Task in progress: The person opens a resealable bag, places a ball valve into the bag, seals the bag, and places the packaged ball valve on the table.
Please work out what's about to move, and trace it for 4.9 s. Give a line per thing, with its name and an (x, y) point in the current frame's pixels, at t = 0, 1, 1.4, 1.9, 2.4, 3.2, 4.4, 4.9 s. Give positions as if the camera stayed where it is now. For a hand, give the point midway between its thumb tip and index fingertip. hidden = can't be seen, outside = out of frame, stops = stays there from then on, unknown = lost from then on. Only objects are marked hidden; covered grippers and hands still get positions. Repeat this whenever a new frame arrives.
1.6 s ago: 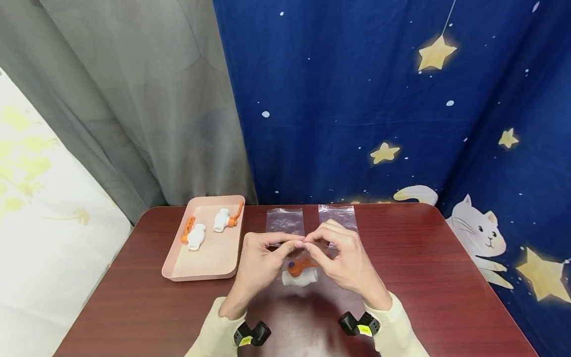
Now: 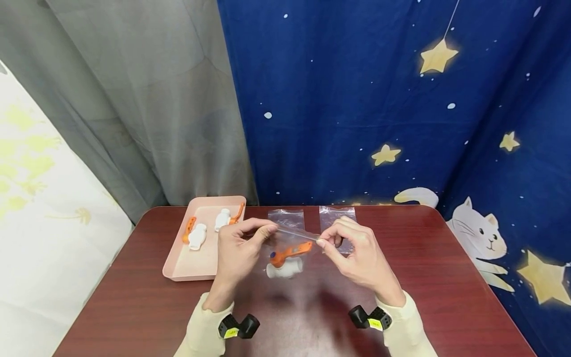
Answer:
clear resealable bag containing a ball valve: (290, 257) (293, 257) (298, 252) (308, 247) (335, 235) (373, 222) (397, 235) (396, 236)
left hand: (272, 227) (280, 229) (278, 225) (280, 224) (261, 232) (230, 262) (226, 267) (227, 268)
right hand: (314, 244) (301, 249) (300, 246) (311, 239) (338, 228) (376, 213) (394, 226) (401, 225)

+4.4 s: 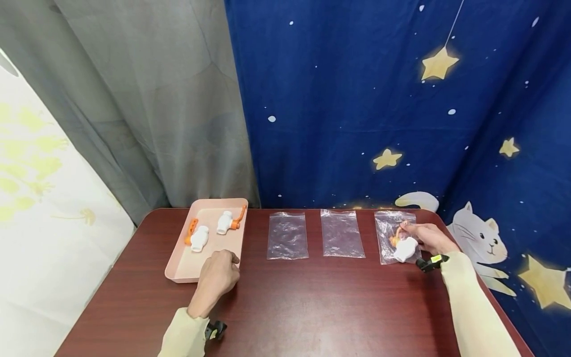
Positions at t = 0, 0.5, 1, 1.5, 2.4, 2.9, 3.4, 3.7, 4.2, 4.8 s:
clear resealable bag: (342, 234) (342, 234) (342, 234) (342, 234) (339, 232) (338, 241) (338, 251) stops
right hand: (395, 230) (402, 228) (402, 222) (375, 224) (326, 241) (328, 252) (331, 262) (339, 240) (346, 226) (344, 236)

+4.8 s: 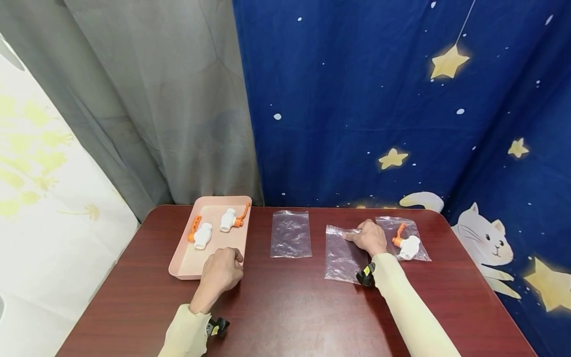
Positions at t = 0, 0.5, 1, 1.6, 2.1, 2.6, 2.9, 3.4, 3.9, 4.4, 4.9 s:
clear resealable bag: (347, 255) (345, 257) (346, 253) (343, 251) (333, 249) (318, 258) (312, 260) (320, 234) (313, 240) (306, 258) (300, 259)
left hand: (233, 268) (233, 268) (233, 268) (237, 265) (273, 257) (307, 250) (309, 248) (305, 253) (301, 253) (303, 263) (294, 260)
right hand: (348, 235) (348, 237) (352, 229) (354, 226) (342, 226) (318, 238) (309, 245) (302, 258) (305, 256) (304, 259) (305, 264)

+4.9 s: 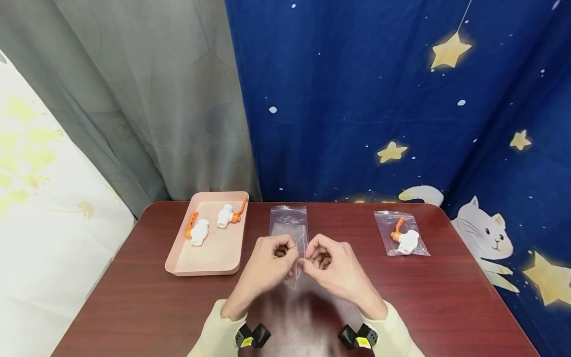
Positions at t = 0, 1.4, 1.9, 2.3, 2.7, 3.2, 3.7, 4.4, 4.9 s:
clear resealable bag: (297, 256) (314, 260) (321, 254) stops
left hand: (290, 258) (280, 258) (270, 239) (245, 223) (227, 204) (222, 211) (222, 211) (220, 212) (225, 207)
right hand: (301, 261) (313, 239) (320, 232) stops

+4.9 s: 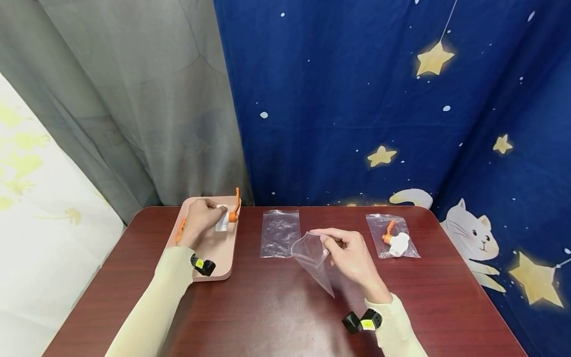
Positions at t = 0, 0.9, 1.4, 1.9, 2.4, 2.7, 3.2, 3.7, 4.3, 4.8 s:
clear resealable bag: (314, 258) (311, 260) (310, 262) (310, 265) (312, 271) (312, 273) (312, 273) (313, 268) (307, 268) (300, 270)
white ball valve with orange handle: (225, 217) (259, 222) (275, 224) (289, 233) (302, 244) (304, 247) (305, 251) (308, 257) (305, 272) (297, 275)
left hand: (217, 211) (249, 213) (264, 216) (279, 226) (294, 238) (296, 240) (299, 245) (302, 250) (291, 246) (286, 243)
right hand: (311, 236) (310, 237) (309, 238) (306, 240) (308, 247) (308, 247) (305, 244) (305, 241) (303, 242) (302, 253)

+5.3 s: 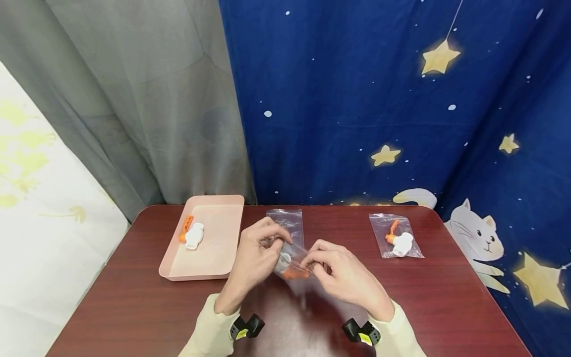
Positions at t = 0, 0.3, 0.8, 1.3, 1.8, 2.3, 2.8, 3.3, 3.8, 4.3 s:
clear resealable bag: (293, 264) (291, 262) (296, 263) (301, 264) (304, 260) (306, 258) (304, 259) (303, 260) (302, 273) (309, 272)
white ball valve with orange handle: (288, 265) (285, 263) (295, 271) (301, 271) (303, 267) (307, 265) (303, 264) (300, 266) (304, 279) (312, 277)
left hand: (280, 242) (274, 245) (270, 247) (275, 251) (279, 241) (280, 236) (279, 239) (283, 241) (297, 250) (300, 253)
right hand: (303, 268) (297, 276) (304, 259) (312, 249) (320, 241) (320, 241) (321, 241) (324, 241) (304, 253) (307, 255)

